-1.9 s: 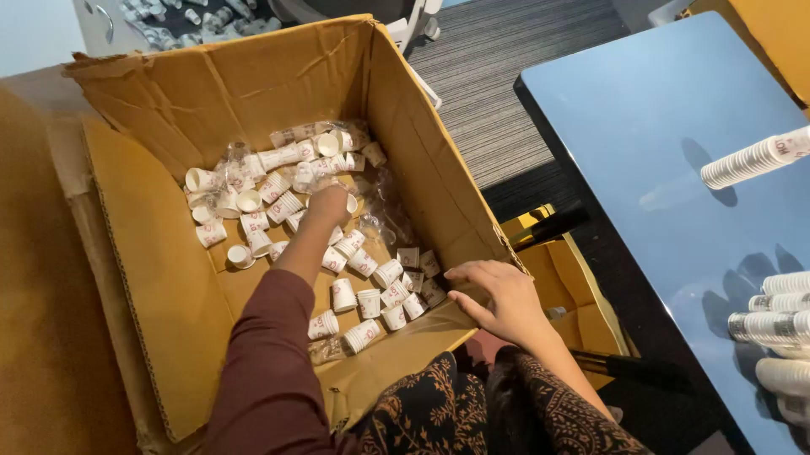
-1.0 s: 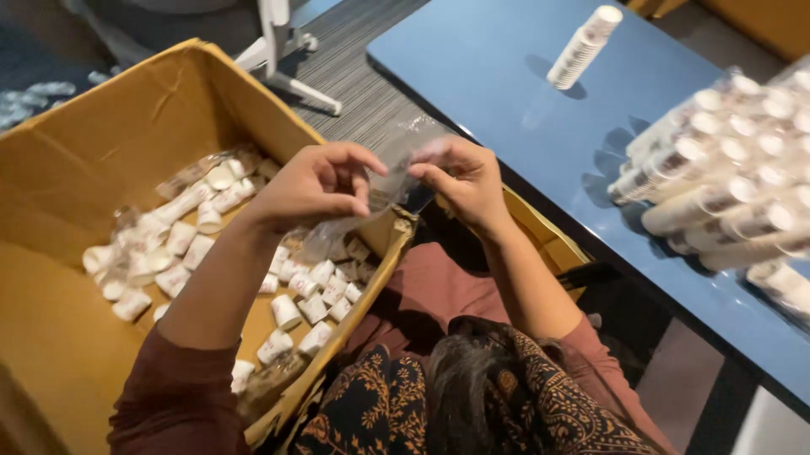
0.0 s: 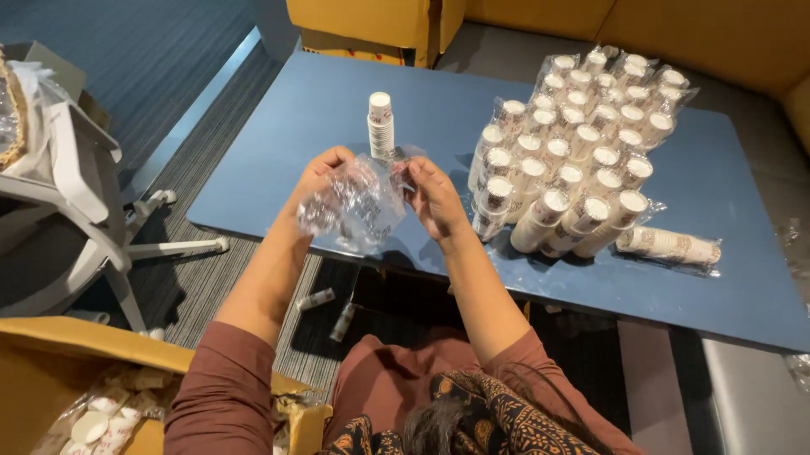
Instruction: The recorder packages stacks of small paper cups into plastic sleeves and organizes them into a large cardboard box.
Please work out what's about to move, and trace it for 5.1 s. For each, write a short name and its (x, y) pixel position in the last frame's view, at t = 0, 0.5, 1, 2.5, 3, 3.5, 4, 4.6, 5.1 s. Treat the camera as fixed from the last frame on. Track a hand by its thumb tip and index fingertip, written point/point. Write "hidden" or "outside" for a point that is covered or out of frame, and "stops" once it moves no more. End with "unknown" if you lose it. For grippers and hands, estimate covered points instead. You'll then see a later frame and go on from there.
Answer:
clear plastic sleeve: (354, 202) (380, 55) (399, 110) (328, 294) (385, 240) (379, 309) (373, 294) (507, 205) (498, 185)
tall stack of paper cups: (380, 126) (380, 126) (395, 124) (336, 297) (384, 249) (379, 310) (372, 294) (507, 206) (498, 185)
left hand: (353, 168)/(355, 170) (375, 81)/(380, 80) (377, 141)/(387, 141) (369, 226)/(369, 215) (398, 269)/(382, 205) (398, 263)/(384, 252) (338, 228)/(359, 234) (328, 272)/(319, 249) (342, 298)/(319, 268)
right hand: (411, 165)/(403, 168) (422, 88)/(413, 86) (410, 142)/(407, 139) (372, 232)/(363, 217) (401, 204)/(407, 218) (405, 264)/(412, 234) (408, 291)/(427, 251) (486, 225)/(519, 218) (480, 209)/(498, 219)

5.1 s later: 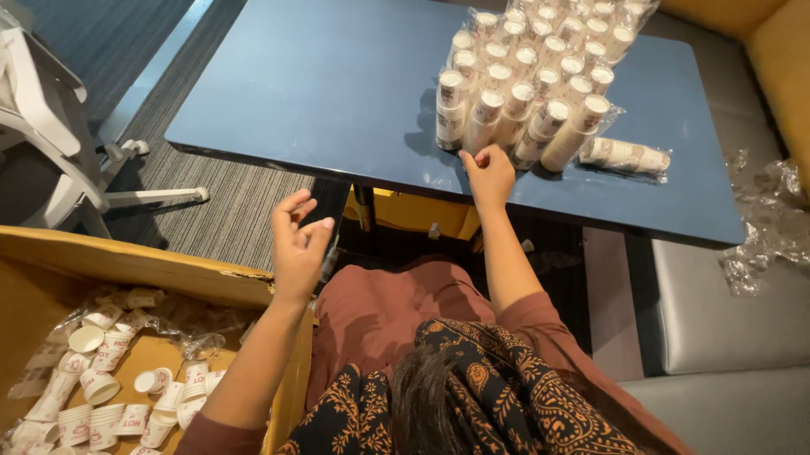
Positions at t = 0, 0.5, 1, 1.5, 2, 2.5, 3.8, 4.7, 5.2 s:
crumpled clear plastic wrapper: hidden outside outside outside outside (21, 450) outside stops
left hand: (330, 224)/(306, 194) outside outside/(102, 446) outside (102, 454)/(47, 438) outside/(44, 448) outside outside outside
right hand: (465, 151)/(482, 162) (179, 272)/(176, 280) (242, 341)/(244, 341) (275, 375)/(256, 374) outside outside outside outside (176, 419)/(176, 426)

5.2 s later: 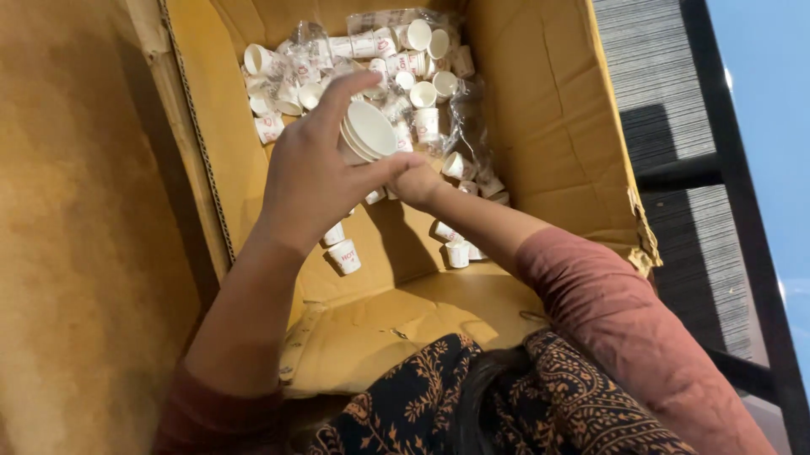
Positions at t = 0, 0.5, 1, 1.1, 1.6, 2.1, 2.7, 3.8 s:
stack of nested white paper cups: (364, 134) (364, 138) (379, 148) (362, 125) (378, 116) (349, 116) (383, 86) (386, 93)
white paper cup with red print: (344, 257) (344, 257) (344, 257) (344, 257) (344, 257) (364, 267) (505, 91) hidden
left hand: (418, 165)/(376, 85) (424, 159)/(365, 58) (414, 167)/(390, 114) (413, 134)/(366, 107) (417, 119)/(387, 92) (374, 96)/(372, 81) (422, 119)/(402, 52) (423, 121)/(399, 77)
right hand: (382, 177)/(373, 178) (409, 70)/(391, 83) (376, 137)/(373, 115) (359, 159)/(355, 136) (328, 237)/(326, 236) (363, 263)/(368, 263) (441, 83)/(440, 86) (416, 166)/(406, 153)

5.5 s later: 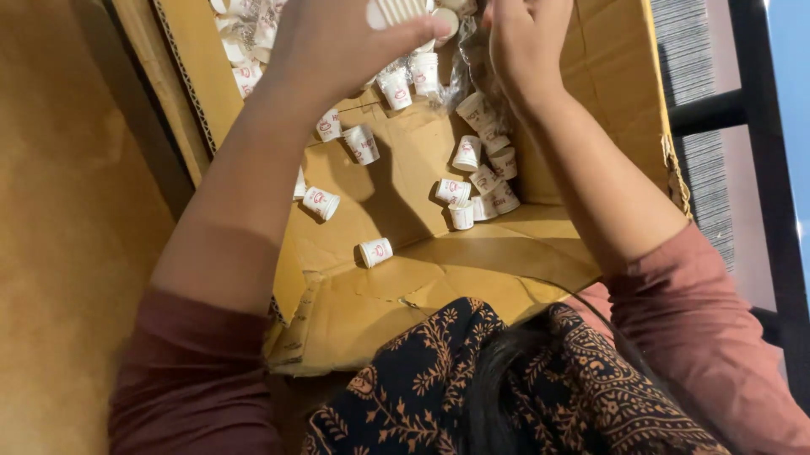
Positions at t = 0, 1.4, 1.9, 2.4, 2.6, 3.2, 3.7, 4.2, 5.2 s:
stack of nested white paper cups: hidden (417, 23) outside (432, 60) (425, 57) (447, 19) (449, 11) (432, 8) (436, 10)
white paper cup with red print: (375, 252) (450, 144) (464, 96) (477, 49) hidden hidden hidden hidden hidden
white paper cup with red print: (452, 191) (452, 191) (452, 191) (452, 191) (452, 191) (439, 158) (473, 187) stops
white paper cup with red print: (467, 153) (467, 153) (467, 153) (467, 153) (467, 153) (455, 144) (445, 137) (481, 17) hidden
right hand: outside/(484, 7) outside/(434, 27) (412, 164)/(412, 162) (451, 41)/(455, 18) (433, 54)/(433, 42) (446, 154)/(431, 142) (438, 129)/(437, 122) (485, 28)/(472, 10) (449, 127)/(457, 129)

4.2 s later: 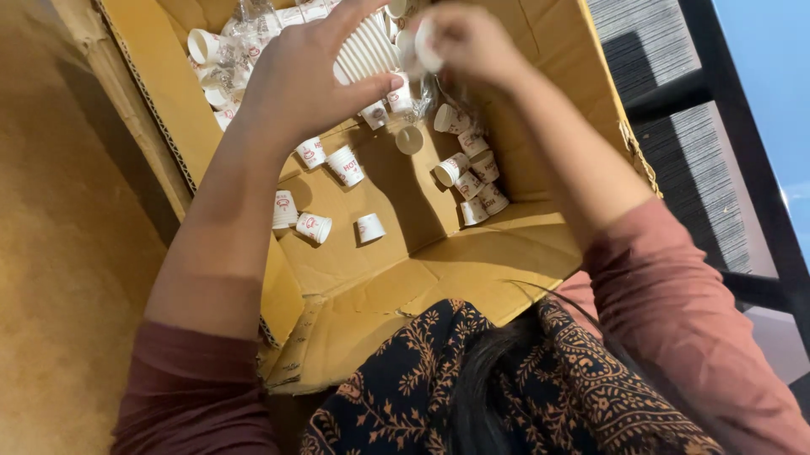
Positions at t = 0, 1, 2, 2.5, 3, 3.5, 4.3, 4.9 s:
stack of nested white paper cups: (364, 51) (365, 53) (357, 39) (373, 83) (351, 68) (359, 50) (373, 42) (371, 73)
white paper cup with red print: (313, 227) (313, 227) (313, 227) (313, 227) (313, 227) (313, 227) (313, 227) (362, 170)
white paper cup with red print: (370, 227) (370, 227) (370, 227) (370, 227) (370, 227) (388, 223) hidden hidden
left hand: (391, 87)/(379, 2) (398, 71)/(378, 6) (382, 65)/outside (391, 111)/outside (371, 115)/(362, 28) (384, 82)/(359, 11) (378, 72)/(353, 16) unknown
right hand: (434, 53)/(418, 39) (423, 146)/(431, 146) (394, 218)/(383, 211) (422, 10)/(413, 47) (397, 69)/(373, 78) (403, 230)/(399, 226) (384, 80)/(370, 75) (371, 166)/(367, 158)

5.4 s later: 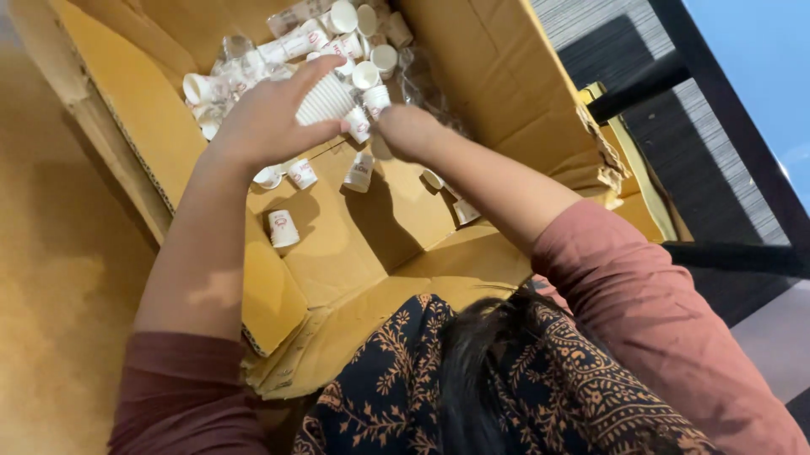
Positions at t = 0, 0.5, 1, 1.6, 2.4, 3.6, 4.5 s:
stack of nested white paper cups: (324, 104) (332, 110) (339, 89) (310, 53) (310, 66) (286, 62) (306, 91)
short stack of paper cups: (359, 172) (359, 172) (374, 179) (382, 173) stops
white paper cup with red print: hidden hidden hidden hidden (329, 225) (297, 226) (309, 15)
left hand: (338, 123)/(330, 52) (338, 145)/(350, 63) (352, 118)/(349, 40) (331, 111)/(325, 20) (337, 98)/(308, 10) (313, 94)/(262, 4) (323, 115)/(292, 13)
right hand: (388, 133)/(383, 131) (336, 87)/(313, 93) (359, 157)/(367, 149) (346, 38)/(343, 11) (324, 193)/(318, 180) (315, 221)/(305, 220) (322, 19)/(334, 26)

